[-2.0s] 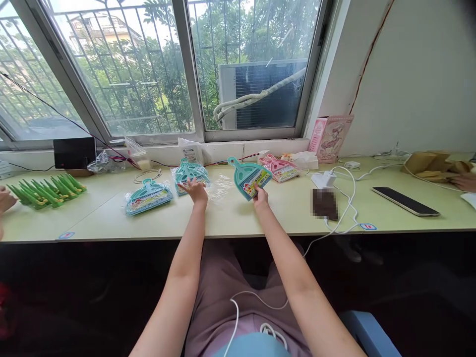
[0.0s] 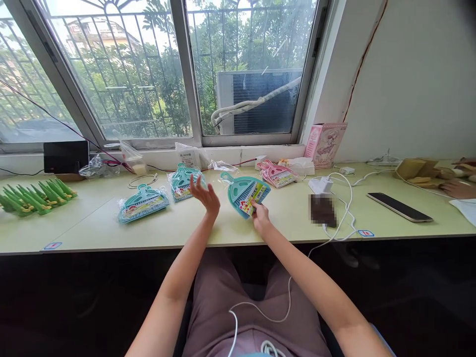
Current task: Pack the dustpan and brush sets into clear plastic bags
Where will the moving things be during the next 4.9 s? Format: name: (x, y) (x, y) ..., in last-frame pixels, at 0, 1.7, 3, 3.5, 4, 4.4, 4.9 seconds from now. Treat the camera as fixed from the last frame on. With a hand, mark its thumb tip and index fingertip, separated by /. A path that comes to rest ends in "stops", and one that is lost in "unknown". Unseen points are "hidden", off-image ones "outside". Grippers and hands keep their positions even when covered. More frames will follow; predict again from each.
teal dustpan and brush set: (247, 194) (226, 201) (227, 197) (253, 181) stops
clear plastic bag: (216, 172) (209, 194) hidden (246, 177) (250, 178) stops
left hand: (210, 181)/(210, 174) (214, 187)/(217, 182) unknown
right hand: (249, 198)/(253, 199) (233, 205)/(234, 202) (232, 202)/(235, 200) (254, 188)/(256, 189) (264, 187)/(261, 186) (264, 186)/(264, 187) (262, 185)/(260, 184)

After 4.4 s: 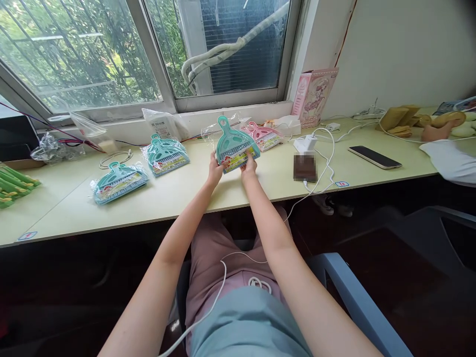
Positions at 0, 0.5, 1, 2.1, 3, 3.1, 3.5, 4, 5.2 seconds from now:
teal dustpan and brush set: (235, 146) (233, 145) (240, 145) (232, 143) (228, 144) (228, 145) (224, 150) (226, 154) (215, 151)
clear plastic bag: (231, 142) (229, 141) (237, 141) (232, 140) (227, 142) (226, 143) (222, 150) (225, 154) (214, 151)
left hand: (228, 163)/(219, 149) (225, 161)/(216, 148) (234, 160)/(231, 159) (219, 149)/(220, 149) (225, 155)/(222, 155) (224, 155)/(221, 154) (218, 162)/(218, 158) (218, 165)/(219, 162) (210, 161)/(209, 165)
right hand: (247, 151)/(247, 152) (245, 150)/(243, 149) (241, 154)/(244, 151) (236, 152)/(239, 148) (233, 156)/(235, 151) (233, 154)/(234, 151) (254, 161)/(242, 150) (243, 163)/(239, 164) (228, 155)/(228, 151)

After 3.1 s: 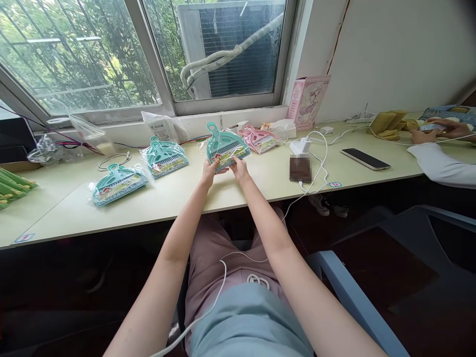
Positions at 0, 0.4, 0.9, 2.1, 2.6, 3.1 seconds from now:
teal dustpan and brush set: (226, 148) (222, 152) (225, 156) (211, 159) (218, 148) (217, 147)
clear plastic bag: (225, 146) (220, 152) (223, 156) (210, 159) (217, 146) (215, 146)
left hand: (222, 157)/(219, 156) (216, 163)/(216, 160) (216, 167)/(218, 164) (209, 163)/(207, 167) (215, 164)/(209, 146) (209, 155)/(206, 157)
right hand: (232, 156)/(232, 153) (251, 163)/(240, 152) (241, 165)/(237, 165) (226, 157)/(226, 153) (230, 149)/(230, 152) (228, 153)/(230, 154)

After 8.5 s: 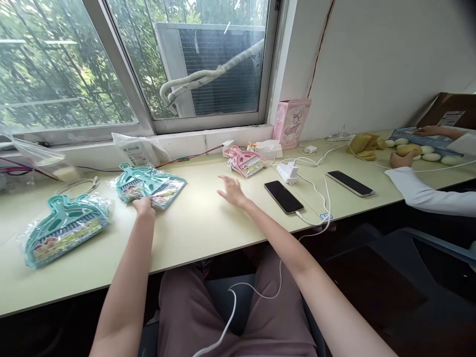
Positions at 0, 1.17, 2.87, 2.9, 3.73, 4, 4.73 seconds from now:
teal dustpan: (161, 187) (198, 182) (198, 179) (199, 178) (206, 182) (202, 194) (201, 196)
small teal hand brush: (161, 187) (198, 182) (198, 179) (199, 178) (206, 182) (202, 194) (202, 195)
colorful paper label card: (168, 192) (198, 192) (200, 191) (201, 191) (211, 192) (211, 199) (210, 199)
clear plastic bag: (161, 187) (198, 182) (197, 174) (197, 174) (205, 177) (199, 190) (195, 195)
right hand: (220, 191)/(219, 177) (211, 194)/(207, 198) (208, 187)/(212, 182) (208, 187)/(212, 182) (212, 187)/(221, 174) (212, 195)/(215, 182) (212, 196)/(214, 184)

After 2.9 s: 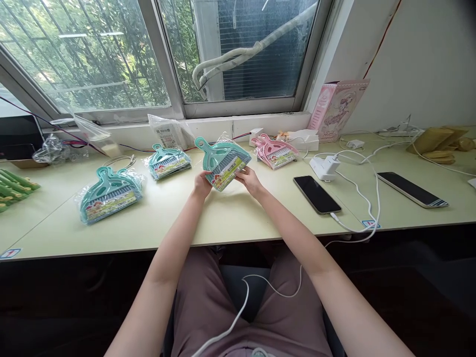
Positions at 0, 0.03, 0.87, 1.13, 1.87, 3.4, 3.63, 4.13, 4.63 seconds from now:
teal dustpan: (224, 162) (224, 162) (231, 167) (226, 178) (224, 180) (220, 171) (228, 176) (234, 190) (225, 180)
small teal hand brush: (224, 162) (224, 162) (231, 167) (226, 178) (225, 180) (221, 172) (229, 177) (234, 190) (265, 169)
colorful paper label card: (228, 173) (228, 173) (238, 175) (238, 182) (238, 182) (259, 180) stops
clear plastic bag: (223, 157) (223, 157) (230, 162) (223, 175) (218, 178) (170, 182) stops
right hand: (232, 172)/(237, 167) (232, 172)/(237, 167) (236, 173)/(246, 161) (235, 181)/(239, 168) (236, 182)/(239, 170) (260, 167)/(266, 159) (257, 163)/(258, 155) (237, 175)/(238, 182) (264, 155)/(260, 163)

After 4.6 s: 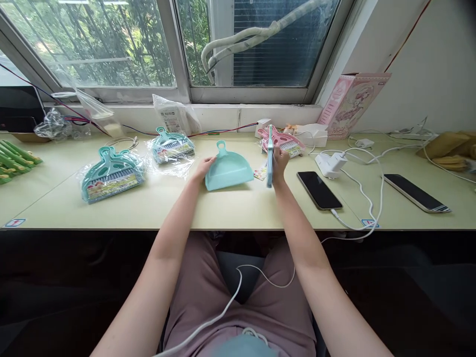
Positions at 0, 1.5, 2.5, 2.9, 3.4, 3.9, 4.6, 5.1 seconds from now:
teal dustpan: (228, 170) (214, 162) (237, 174) (232, 169) (225, 164) (224, 165) (221, 164) (221, 161)
small teal hand brush: (270, 162) (243, 177) (237, 175) (233, 170) (226, 166) (225, 167) (221, 165) (221, 163)
colorful paper label card: (260, 174) (260, 174) (260, 174) (260, 174) (260, 172) (260, 176) (257, 178) (247, 171)
left hand: (221, 158)/(220, 164) (206, 152)/(205, 152) (234, 162)/(233, 161) (224, 157)/(224, 156) (220, 166)/(212, 151) (217, 161)/(207, 151) (212, 162)/(205, 154) (214, 159)/(196, 150)
right hand: (270, 147)/(265, 155) (246, 157)/(246, 157) (241, 162)/(244, 164) (255, 159)/(255, 163) (265, 170)/(269, 165) (264, 169)/(266, 165) (262, 172)/(265, 169) (243, 166)/(244, 159)

